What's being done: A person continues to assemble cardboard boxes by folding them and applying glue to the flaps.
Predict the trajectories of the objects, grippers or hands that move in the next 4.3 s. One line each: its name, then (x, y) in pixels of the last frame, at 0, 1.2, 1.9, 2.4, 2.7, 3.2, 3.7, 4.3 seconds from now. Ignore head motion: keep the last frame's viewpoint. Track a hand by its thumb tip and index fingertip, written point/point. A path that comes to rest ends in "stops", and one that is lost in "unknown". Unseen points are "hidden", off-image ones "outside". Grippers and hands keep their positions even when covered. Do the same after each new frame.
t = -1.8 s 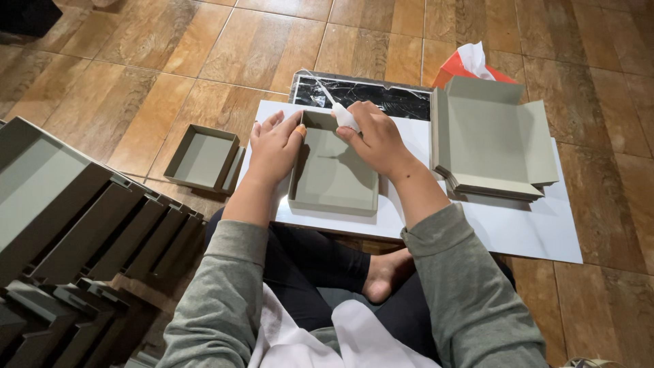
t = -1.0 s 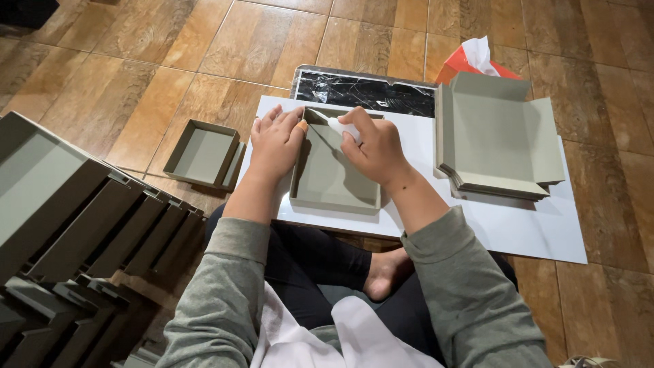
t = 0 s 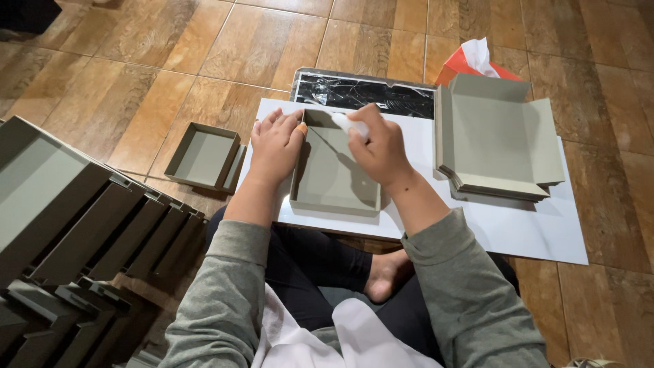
white glue bottle with long nozzle: (350, 125) (336, 141) (340, 122) (340, 124) (340, 123) (339, 125) (356, 131) (340, 131)
left hand: (302, 126)/(304, 116) (283, 191)/(277, 193) (303, 127)/(304, 116) (302, 126)/(304, 115) (302, 126)/(303, 116) (298, 126)/(301, 115) stops
right hand: (354, 132)/(352, 122) (333, 154)/(343, 145) (332, 135)/(344, 122) (329, 136)/(341, 122) (331, 134)/(342, 122) (334, 137)/(344, 128) (358, 132)/(354, 125) (342, 133)/(339, 127)

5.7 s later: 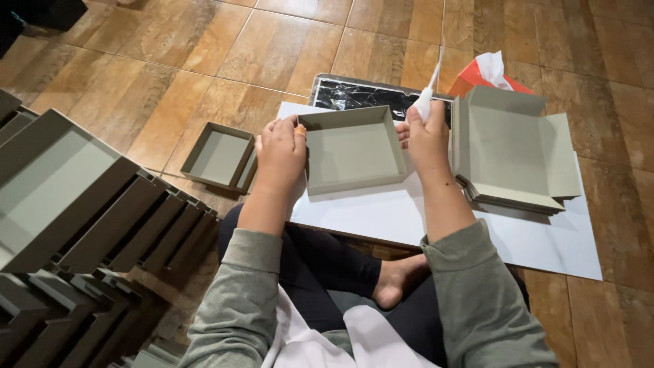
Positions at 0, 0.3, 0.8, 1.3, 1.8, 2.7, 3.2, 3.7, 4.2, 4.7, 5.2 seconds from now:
white glue bottle with long nozzle: (423, 105) (423, 106) (419, 109) (386, 109) (348, 95) (345, 104) (342, 105) stops
folded gray-green cardboard tray: (352, 151) (350, 150) (349, 149) (261, 125) (167, 115) (187, 137) (189, 138) (196, 141) stops
left hand: (300, 127)/(296, 120) (302, 128)/(298, 117) (309, 130)/(297, 133) (272, 181)/(225, 137) (218, 141)/(217, 148) (226, 145)/(236, 161) (228, 155)/(236, 168) (235, 159)/(245, 165) (239, 160)/(244, 169) (243, 160)/(247, 164) (239, 159)/(246, 163)
right hand: (413, 108)/(414, 109) (412, 108)/(415, 112) (410, 114)/(412, 119) (380, 111)/(384, 113) (343, 95)/(347, 98) (339, 108)/(344, 114) (336, 108)/(341, 116) stops

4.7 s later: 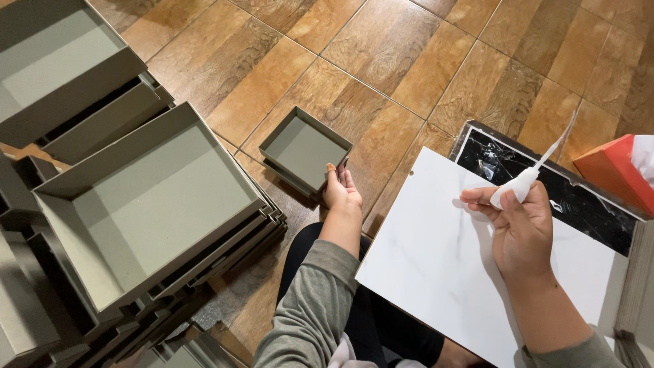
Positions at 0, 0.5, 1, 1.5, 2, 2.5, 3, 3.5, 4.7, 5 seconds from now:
white glue bottle with long nozzle: (514, 189) (515, 189) (541, 183) outside outside (626, 319) (526, 274) (591, 213) (554, 207) (551, 206)
gray-green cardboard box blank with flaps: outside outside outside (652, 271) (632, 245) (478, 243) (465, 231) (470, 238) (460, 237) (460, 235)
left hand: (329, 165)/(330, 168) (328, 165)/(330, 169) (332, 168)/(337, 173) (255, 250)/(238, 246) (488, 323)/(489, 291) (467, 260)/(455, 215) (488, 278)/(480, 232) (461, 234)/(453, 205) (483, 201)/(479, 179) (480, 200)/(478, 176)
right hand: (507, 191)/(503, 195) (507, 191)/(503, 197) (533, 187)/(528, 190) (629, 237)/outside outside (595, 317)/(598, 307) (517, 288)/(530, 283) (568, 226)/(573, 221) (527, 215)/(542, 205) (524, 211)/(537, 203)

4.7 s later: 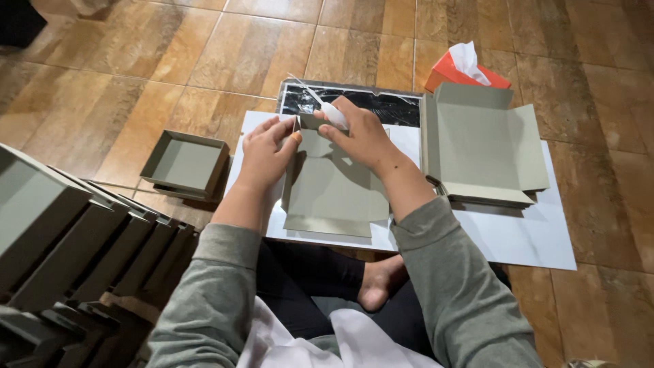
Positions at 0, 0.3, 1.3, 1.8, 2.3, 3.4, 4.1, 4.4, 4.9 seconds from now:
white glue bottle with long nozzle: (334, 114) (334, 115) (334, 118) (351, 95) (347, 124) (329, 132) (321, 136) (316, 146) (315, 142)
gray-green cardboard box blank with flaps: (333, 179) (333, 177) (332, 179) (332, 177) (332, 179) (333, 179) (329, 177) (328, 173) (323, 167)
left hand: (300, 135)/(296, 121) (300, 136)/(297, 120) (299, 135)/(298, 118) (300, 134)/(299, 121) (299, 134)/(298, 122) (299, 133)/(298, 123) (285, 141)/(278, 132) (285, 173)/(258, 156) (271, 200)/(262, 204)
right hand: (319, 128)/(328, 117) (317, 126)/(327, 117) (317, 127)/(329, 123) (349, 105)/(355, 89) (345, 127)/(338, 118) (331, 131)/(328, 126) (321, 150)/(332, 140) (317, 159)/(328, 148) (303, 157)/(317, 150)

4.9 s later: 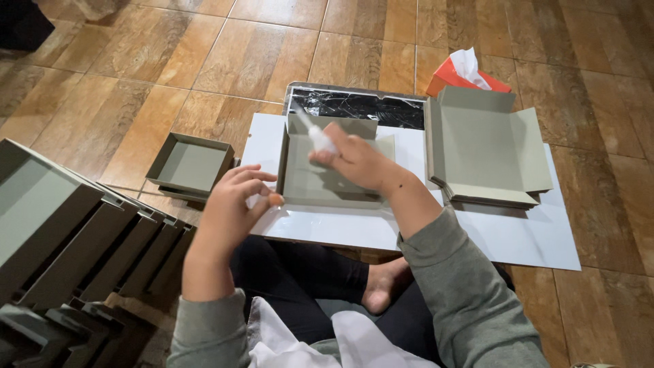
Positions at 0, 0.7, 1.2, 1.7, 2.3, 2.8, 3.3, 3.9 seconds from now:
white glue bottle with long nozzle: (322, 140) (340, 123) (334, 127) (333, 125) (332, 127) (346, 129) (330, 137) (324, 143)
left hand: (277, 198)/(269, 201) (290, 137)/(289, 121) (288, 137)/(288, 117) (287, 136)/(288, 116) (287, 136)/(289, 120) stops
right hand: (311, 155)/(324, 148) (328, 132)/(339, 129) (322, 136)/(334, 131) (322, 135)/(336, 129) (325, 139)/(338, 132) (346, 134)/(345, 123) (332, 141)/(328, 134) (326, 146)/(324, 138)

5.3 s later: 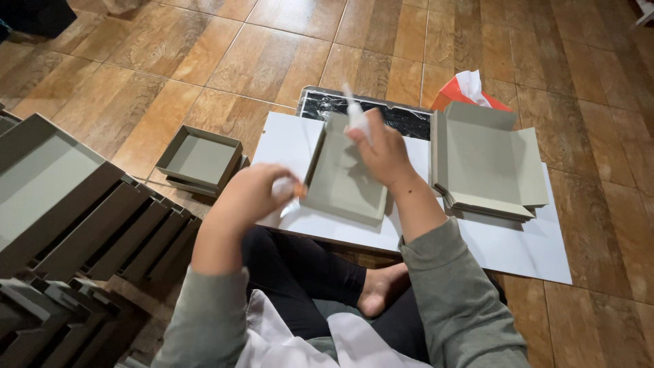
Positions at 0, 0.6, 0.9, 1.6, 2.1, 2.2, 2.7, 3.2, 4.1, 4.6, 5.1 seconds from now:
white glue bottle with long nozzle: (358, 118) (360, 114) (356, 117) (356, 118) (357, 119) (357, 119) (379, 106) (360, 135) (363, 133) (361, 121) (344, 142)
left hand: (293, 190)/(298, 186) (326, 132)/(326, 119) (324, 134)/(325, 120) (323, 134)/(326, 121) (323, 135)/(325, 121) (322, 134)/(325, 121) (321, 133)/(325, 119) (322, 133)/(325, 119) (322, 134)/(325, 120) (314, 134)/(312, 122) (307, 134)/(300, 156)
right hand: (350, 132)/(362, 125) (354, 124)/(367, 122) (350, 127)/(362, 125) (351, 126)/(362, 127) (351, 127)/(362, 126) (350, 128)/(361, 127) (380, 115)/(377, 102) (359, 139)/(359, 134) (364, 137)/(362, 130) (347, 134)/(357, 123) (344, 155)/(354, 148)

